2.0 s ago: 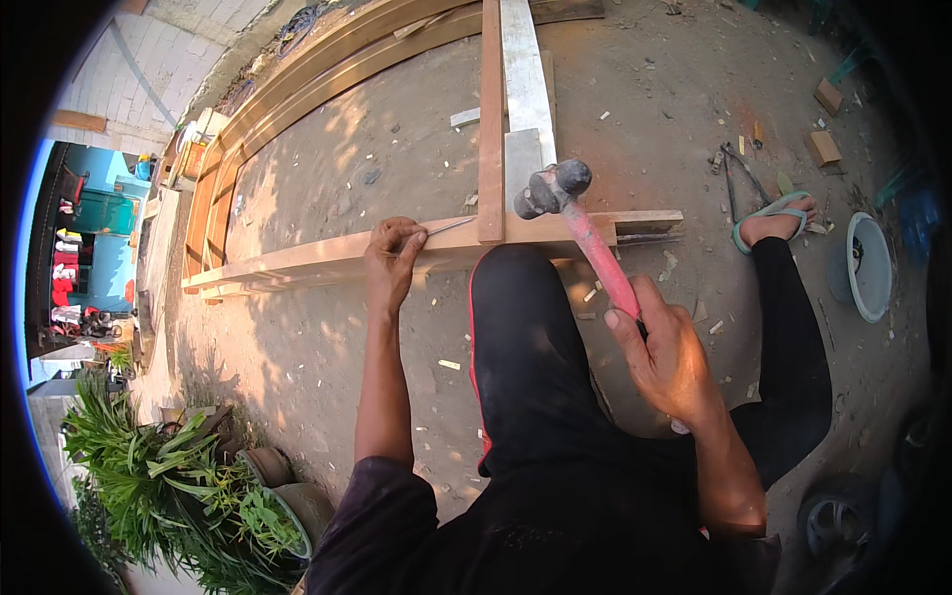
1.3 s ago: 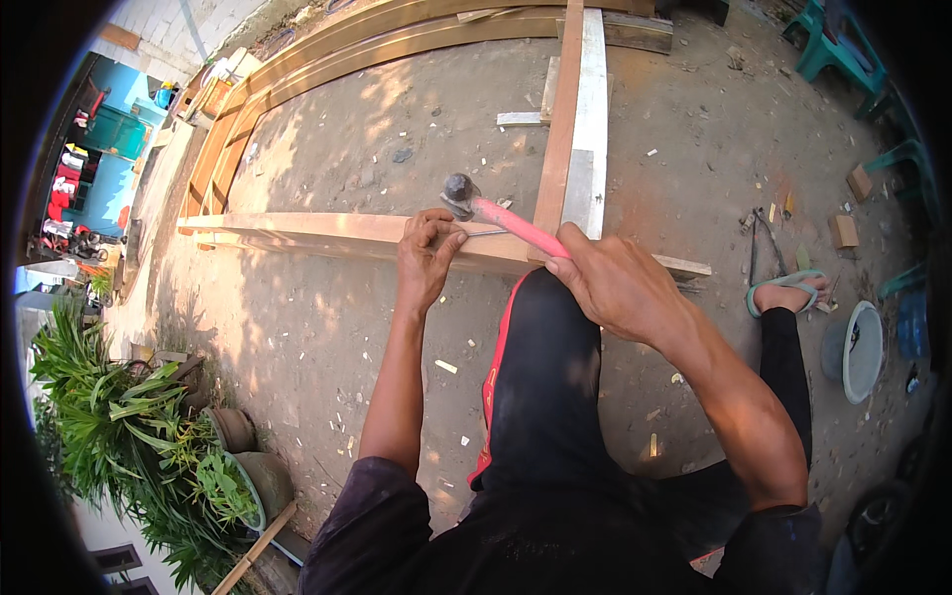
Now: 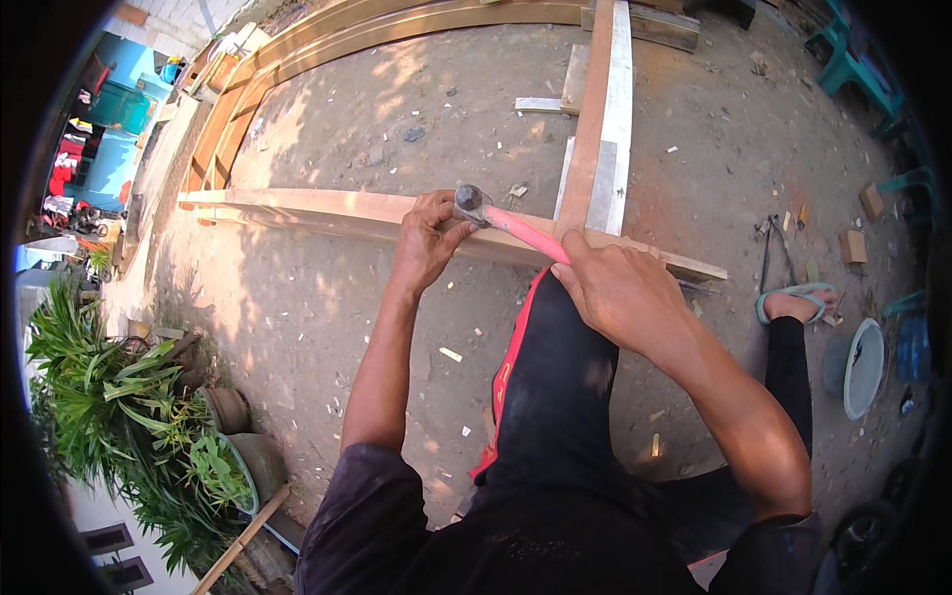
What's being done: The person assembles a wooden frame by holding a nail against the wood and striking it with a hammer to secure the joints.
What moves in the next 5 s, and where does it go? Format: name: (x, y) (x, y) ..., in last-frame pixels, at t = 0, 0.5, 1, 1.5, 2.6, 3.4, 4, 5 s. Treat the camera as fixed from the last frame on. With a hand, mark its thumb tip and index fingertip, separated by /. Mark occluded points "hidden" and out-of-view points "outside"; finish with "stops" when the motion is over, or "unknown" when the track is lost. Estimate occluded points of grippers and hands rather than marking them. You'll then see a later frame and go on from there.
ball-peen hammer with pink handle: (547, 245) (612, 256) (752, 455) (744, 444) (731, 388) (720, 408) (708, 406) (702, 409)
long steel nail: hidden (503, 233) (621, 250) (684, 308) (658, 277) (681, 277) hidden hidden
left hand: (474, 227)/(470, 216) (476, 231)/(470, 224) (629, 301)/(645, 275) (688, 308)/(692, 306) (657, 274)/(661, 267) (673, 267)/(690, 279) (721, 258)/(694, 260) (666, 283)/(669, 281)
right hand: (564, 270)/(585, 253) (636, 296)/(643, 296) (746, 455)/(733, 457) (740, 451)/(722, 457) (724, 387)/(704, 397) (720, 410)/(704, 417) (706, 411)/(695, 417) (702, 411)/(689, 419)

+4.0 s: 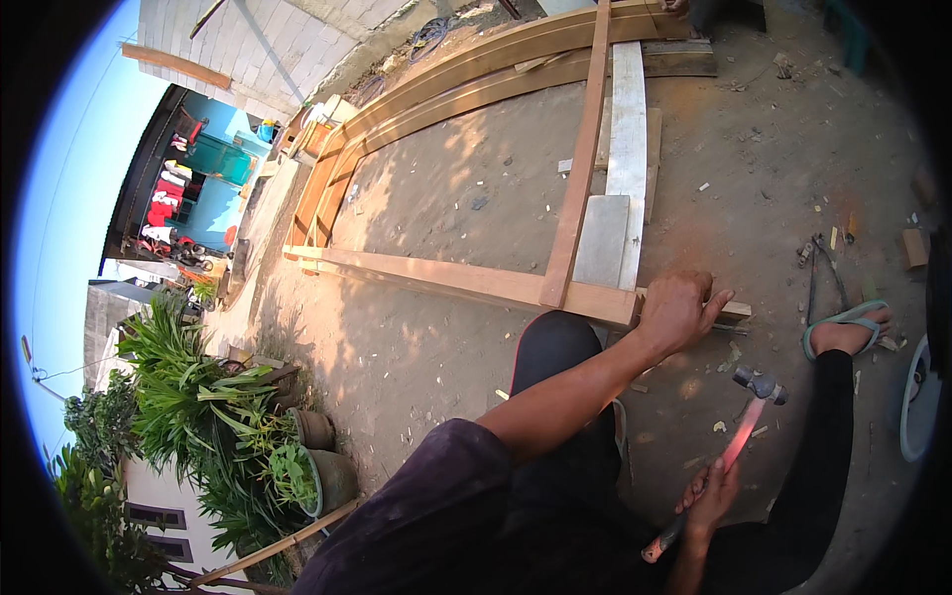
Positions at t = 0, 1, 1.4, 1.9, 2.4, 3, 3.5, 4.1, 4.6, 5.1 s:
ball-peen hammer with pink handle: (729, 454) (727, 457) (728, 456) (721, 455) (714, 455) (726, 419) (746, 447) (723, 435) (736, 447) (747, 443)
left hand: (727, 292)/(703, 298) (675, 324)/(681, 321) (686, 331)/(689, 325) (699, 333)/(688, 321) (677, 321)/(671, 316) (673, 314)/(669, 307) (681, 323)/(665, 313) (666, 314)/(668, 310) (678, 325)/(681, 316) (701, 312)/(696, 301)
right hand: (725, 458)/(714, 465) (726, 459)/(713, 467) (730, 455)/(715, 466) (719, 450)/(707, 462) (707, 459)/(693, 469) (721, 406)/(704, 418) (747, 437)/(732, 450) (720, 430)/(709, 443) (734, 436)/(723, 447) (747, 432)/(734, 440)

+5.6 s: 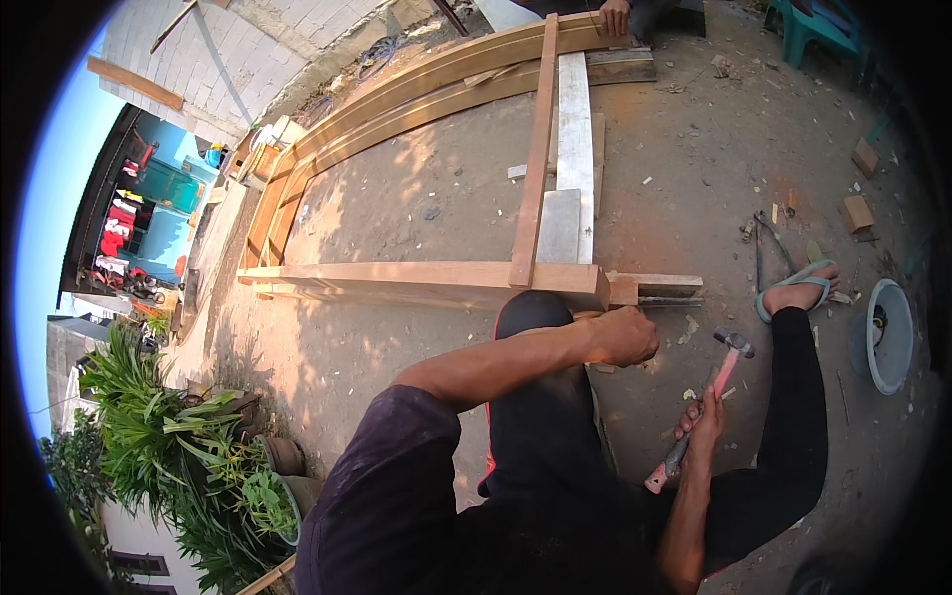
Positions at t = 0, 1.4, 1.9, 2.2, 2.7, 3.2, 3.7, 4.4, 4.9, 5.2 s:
ball-peen hammer with pink handle: (712, 399) (701, 401) (699, 403) (690, 401) (687, 385) (687, 396) (691, 411) (696, 409) (693, 405) (685, 405)
left hand: (640, 358)/(634, 351) (632, 283)/(632, 286) (629, 289)/(631, 293) (622, 291)/(621, 294) (627, 293)/(622, 298) (633, 304)/(623, 296) (653, 315)/(635, 307) (647, 302)/(635, 298) (644, 305)/(628, 300) (639, 305)/(618, 302)
right hand: (713, 386)/(702, 399) (703, 387)/(691, 403) (701, 388)/(689, 401) (697, 394)/(676, 400) (692, 371)/(676, 378) (685, 389)/(677, 401) (692, 404)/(684, 416) (695, 398)/(689, 411) (688, 393)/(685, 407) (683, 391)/(677, 407)

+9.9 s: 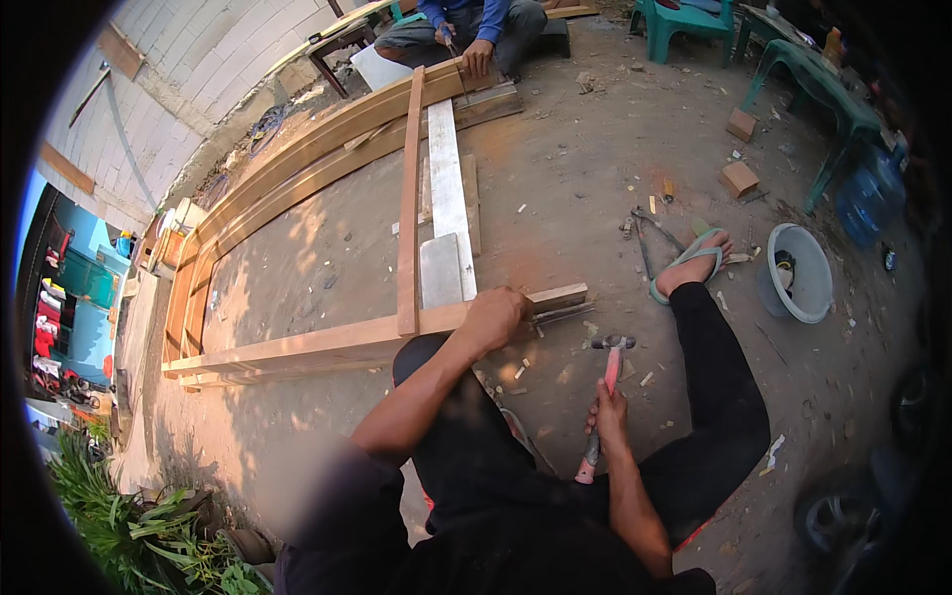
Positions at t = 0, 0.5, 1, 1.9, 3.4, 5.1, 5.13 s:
ball-peen hammer with pink handle: (608, 397) (606, 396) (604, 396) (588, 389) (599, 393) (589, 395) (588, 398)
left hand: (523, 317)/(513, 310) (543, 296)/(539, 301) (509, 301)/(513, 301) (512, 316)/(508, 318) (501, 323)/(506, 319) (517, 314)/(516, 310) (516, 314)/(516, 310)
right hand: (601, 379)/(600, 397) (601, 380)/(595, 397) (599, 380)/(596, 398) (577, 378)/(567, 390) (594, 381)/(593, 395) (576, 388)/(579, 399) (574, 390)/(577, 401)

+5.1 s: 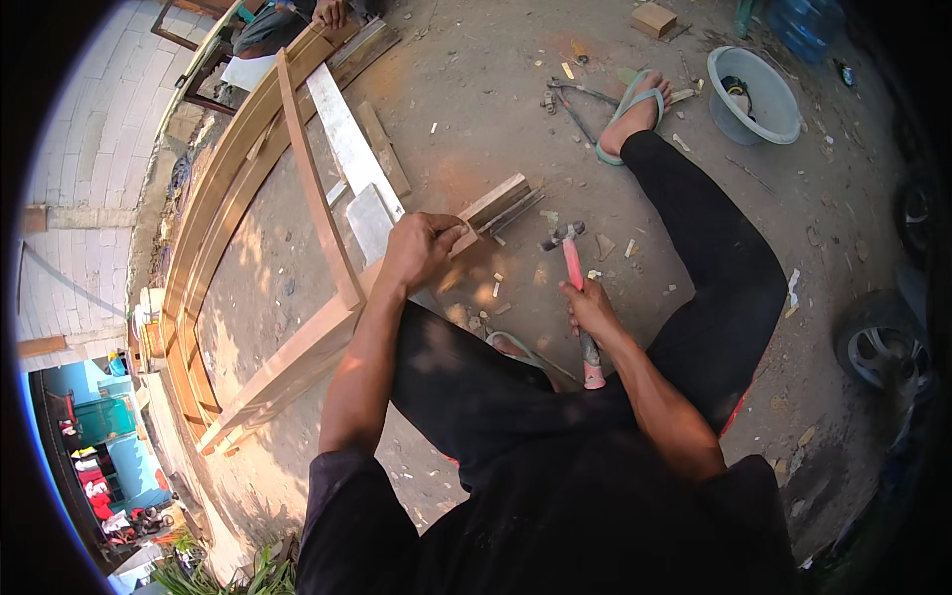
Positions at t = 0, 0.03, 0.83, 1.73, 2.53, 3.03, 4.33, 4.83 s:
ball-peen hammer with pink handle: (577, 287) (577, 290) (574, 290) (577, 290) (776, 322) (740, 292) (703, 266) (703, 266)
left hand: (464, 232)/(463, 228) (463, 233)/(462, 229) (459, 230)/(456, 228) (486, 232)/(491, 217) (525, 283)/(520, 261) (514, 293)/(507, 271) (540, 319)/(535, 295) (543, 319)/(540, 293)
right hand: (560, 285)/(569, 295) (559, 287)/(567, 297) (555, 284)/(566, 297) (557, 285)/(569, 297) (770, 311)/(758, 309) (735, 309)/(740, 307) (688, 124)/(689, 116) (684, 97)/(693, 97)

